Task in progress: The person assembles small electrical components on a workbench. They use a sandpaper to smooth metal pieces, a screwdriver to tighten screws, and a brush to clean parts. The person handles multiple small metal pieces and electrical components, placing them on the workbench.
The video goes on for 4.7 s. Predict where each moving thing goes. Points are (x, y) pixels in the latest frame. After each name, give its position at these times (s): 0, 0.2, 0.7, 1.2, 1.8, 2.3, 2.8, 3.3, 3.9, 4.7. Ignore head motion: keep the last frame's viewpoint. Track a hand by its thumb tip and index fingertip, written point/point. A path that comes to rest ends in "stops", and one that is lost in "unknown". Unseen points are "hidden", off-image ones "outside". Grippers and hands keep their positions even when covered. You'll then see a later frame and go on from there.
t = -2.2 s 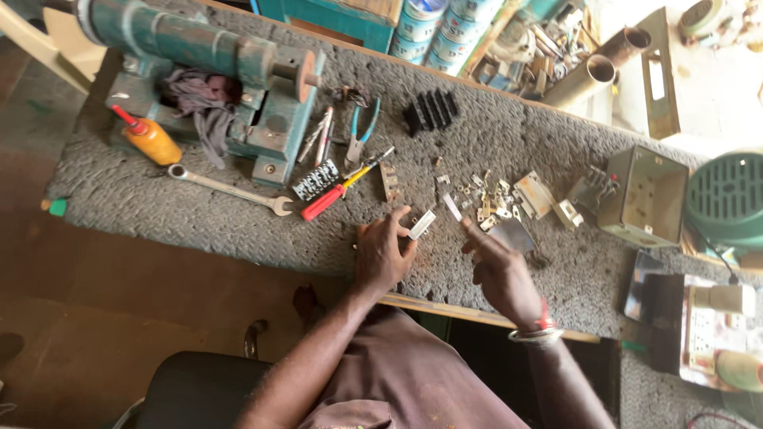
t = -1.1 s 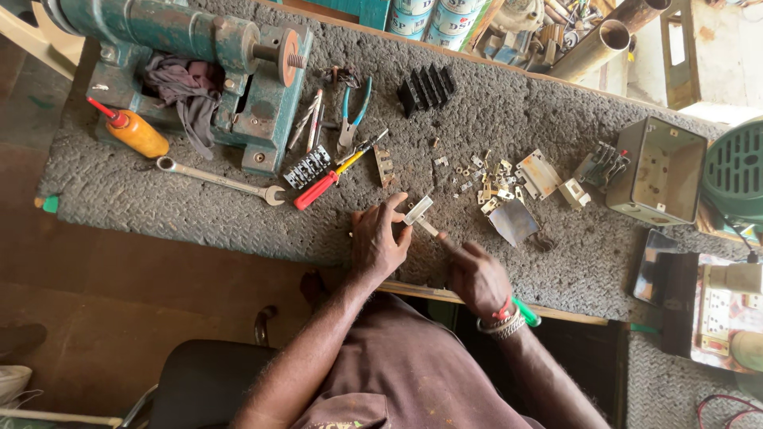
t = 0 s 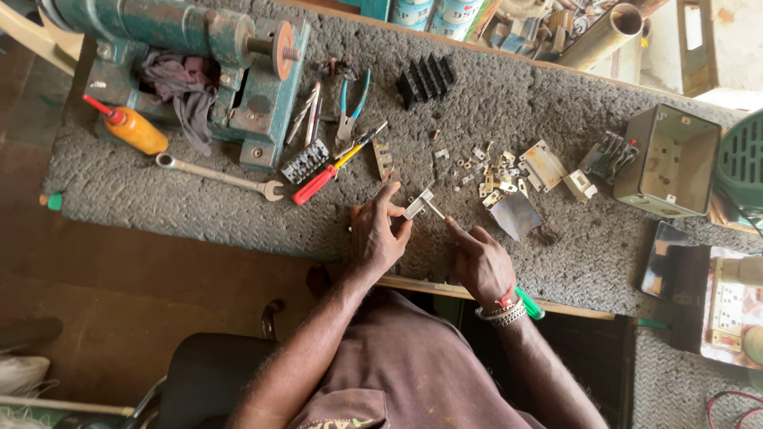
green-handled screwdriver with yellow shaft: (483, 256) (480, 254) (482, 258) (481, 264) (446, 171) (309, 109) stops
gray-brown piece of sandpaper: (516, 216) (516, 216) (516, 216) (516, 216) (516, 216) (516, 216) (518, 212) (474, 212) (471, 216) (427, 210)
left hand: (408, 222)/(394, 183) (407, 222)/(391, 181) (408, 221)/(389, 178) (408, 222)/(389, 178) (408, 214)/(390, 170) (408, 209)/(406, 194) (414, 216)/(409, 200) (410, 215)/(409, 192) (416, 216)/(409, 203) (415, 223)/(408, 208)
right hand: (459, 252)/(445, 221) (453, 249)/(439, 225) (460, 248)/(440, 222) (459, 250)/(438, 225) (442, 154)/(436, 125) (388, 84)/(381, 48) (500, 242)/(518, 224) (472, 212)/(479, 208) (457, 221)/(461, 213) (423, 211)/(420, 204)

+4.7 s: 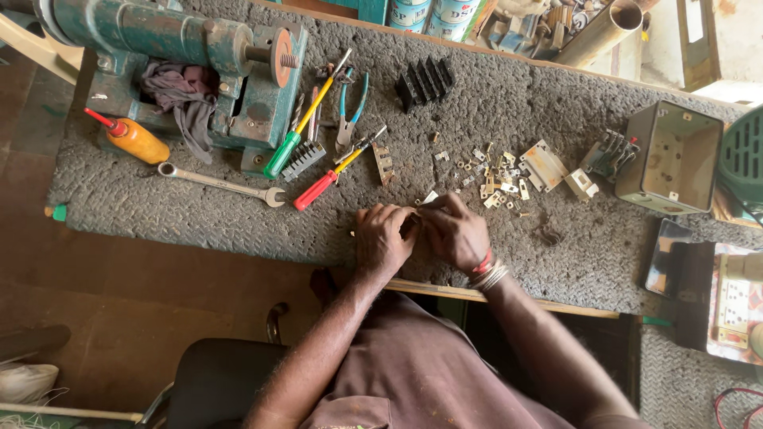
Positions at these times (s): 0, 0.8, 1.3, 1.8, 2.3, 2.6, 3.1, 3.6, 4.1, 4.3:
gray-brown piece of sandpaper: (428, 212) (434, 207) (438, 203) hidden hidden hidden (437, 203) (445, 203) (452, 203) (474, 201)
left hand: (417, 224)/(409, 209) (422, 226)/(411, 219) (421, 235)/(410, 221) (429, 234)/(410, 225) stops
right hand: (424, 213)/(422, 206) (440, 219)/(438, 210) (435, 208)/(433, 211) (430, 218)/(426, 218) (435, 207)/(429, 210) (436, 202)/(437, 205) (439, 208)/(434, 206) (443, 206)/(436, 211) (448, 211)/(453, 220) (474, 208)/(475, 218)

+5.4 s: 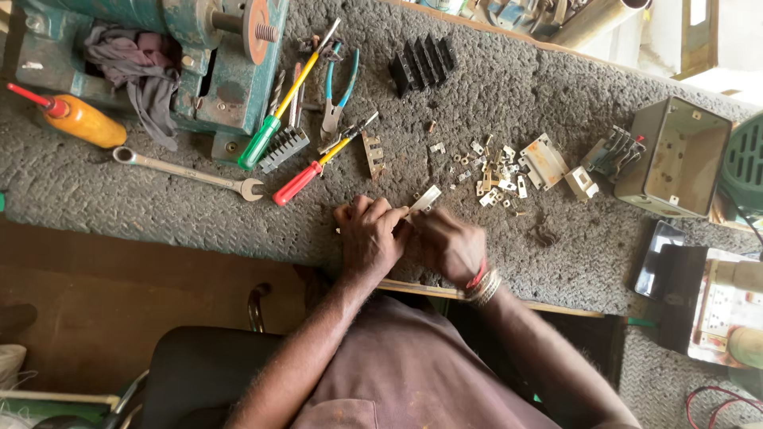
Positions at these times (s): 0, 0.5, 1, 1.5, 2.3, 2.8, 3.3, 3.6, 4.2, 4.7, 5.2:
small rectangular metal core piece: (424, 200) (423, 200) (423, 199) (420, 199) (417, 201) (415, 195) (405, 179) (410, 182) (413, 205) (417, 199) (425, 194)
gray-brown piece of sandpaper: hidden hidden hidden hidden (430, 189) (477, 216) (481, 210) (451, 201) (441, 186) (444, 203) (445, 190)
left hand: (414, 225)/(404, 212) (408, 228)/(402, 214) (413, 222)/(401, 213) (409, 224)/(399, 216) (411, 221)/(397, 216) (397, 196)/(412, 181) (405, 198)/(393, 182) (405, 202)/(392, 189) (408, 213)/(397, 212) (407, 205)/(398, 171) (428, 215)/(405, 157)
right hand: (426, 219)/(419, 210) (426, 219)/(422, 212) (439, 216)/(425, 208) (435, 210)/(426, 205) (429, 191)/(418, 193) (475, 224)/(470, 222) (482, 217)/(473, 203) (447, 201)/(449, 191) (433, 194)/(435, 186) (446, 209)/(450, 190) (446, 189)/(450, 190)

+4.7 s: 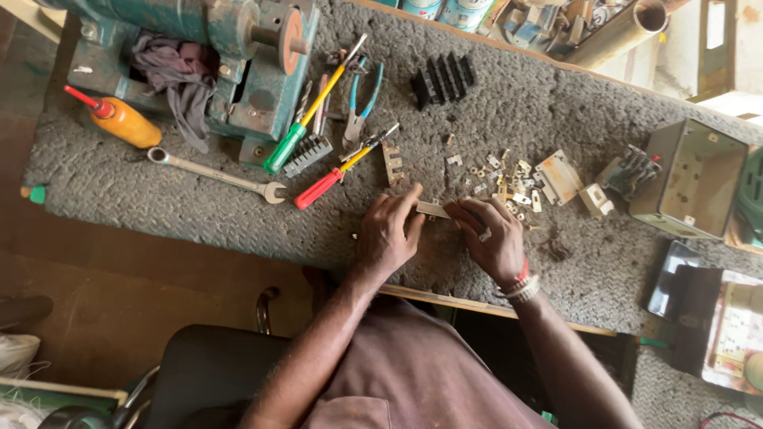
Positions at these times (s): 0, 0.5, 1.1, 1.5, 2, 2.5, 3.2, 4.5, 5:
small rectangular metal core piece: (433, 210) (441, 205) (435, 214) (443, 220) (439, 219) (442, 217) (437, 226) (442, 223) (446, 223)
gray-brown piece of sandpaper: (459, 214) (460, 201) (447, 204) (452, 209) (448, 213) (449, 203) hidden (449, 223) (453, 232)
left hand: (423, 215)/(416, 181) (442, 226)/(423, 168) (430, 239)/(431, 170) (442, 242)/(436, 169) (440, 238)/(421, 164) (434, 227)/(437, 180) (439, 268)/(437, 240) stops
right hand: (461, 221)/(465, 202) (461, 201)/(465, 202) (446, 202)/(458, 185) (451, 212)/(457, 194) (444, 208)/(449, 190) (453, 204)/(450, 203) (444, 207)/(444, 212) (445, 212)/(445, 214) (448, 215)/(448, 217)

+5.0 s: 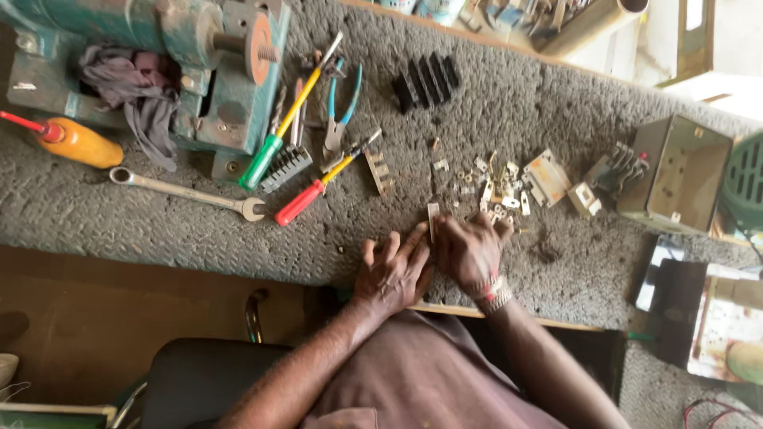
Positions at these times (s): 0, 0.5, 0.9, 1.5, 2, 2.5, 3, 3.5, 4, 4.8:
small rectangular metal core piece: (433, 220) (432, 226) (438, 221) (427, 221) (430, 221) (432, 222) (424, 223) (387, 218) (354, 213) hidden
gray-brown piece of sandpaper: (441, 230) hidden hidden hidden (448, 219) (442, 206) (430, 212) hidden hidden hidden
left hand: (429, 269)/(425, 241) (430, 267)/(424, 243) (435, 264)/(426, 238) (422, 271)/(415, 241) (417, 268)/(417, 241) (419, 265)/(418, 243) (415, 264)/(416, 241) (385, 259)/(378, 244) (352, 255)/(344, 239) (386, 262)/(384, 243)
right hand: (435, 213)/(435, 215) (437, 220)/(440, 220) (442, 218)/(443, 220) (426, 221)/(424, 207) (448, 223)/(447, 227) (441, 200)/(441, 202) (421, 200)/(415, 188) (391, 227)/(384, 200) (356, 219)/(349, 195) (398, 220)/(392, 191)

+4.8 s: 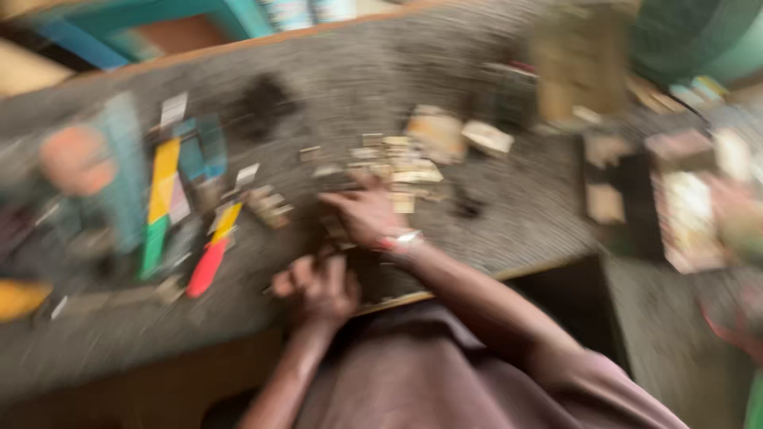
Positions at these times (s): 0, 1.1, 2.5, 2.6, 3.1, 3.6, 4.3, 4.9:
gray-brown piece of sandpaper: hidden (391, 197) hidden hidden (378, 212) (387, 214) (388, 208) hidden
left hand: (349, 272)/(338, 255) (382, 260)/(362, 224) (383, 258)/(364, 225) (382, 259)/(364, 227) (379, 257)/(361, 223) (379, 258)/(361, 226) (377, 257)/(362, 222) (374, 256)/(357, 229)
right hand: (343, 228)/(325, 203) (383, 199)/(386, 195) (372, 206)/(379, 206) (372, 202)/(377, 199) (375, 207)/(373, 204) (379, 208)/(383, 208) (383, 204)/(384, 204) (367, 195)/(370, 190)

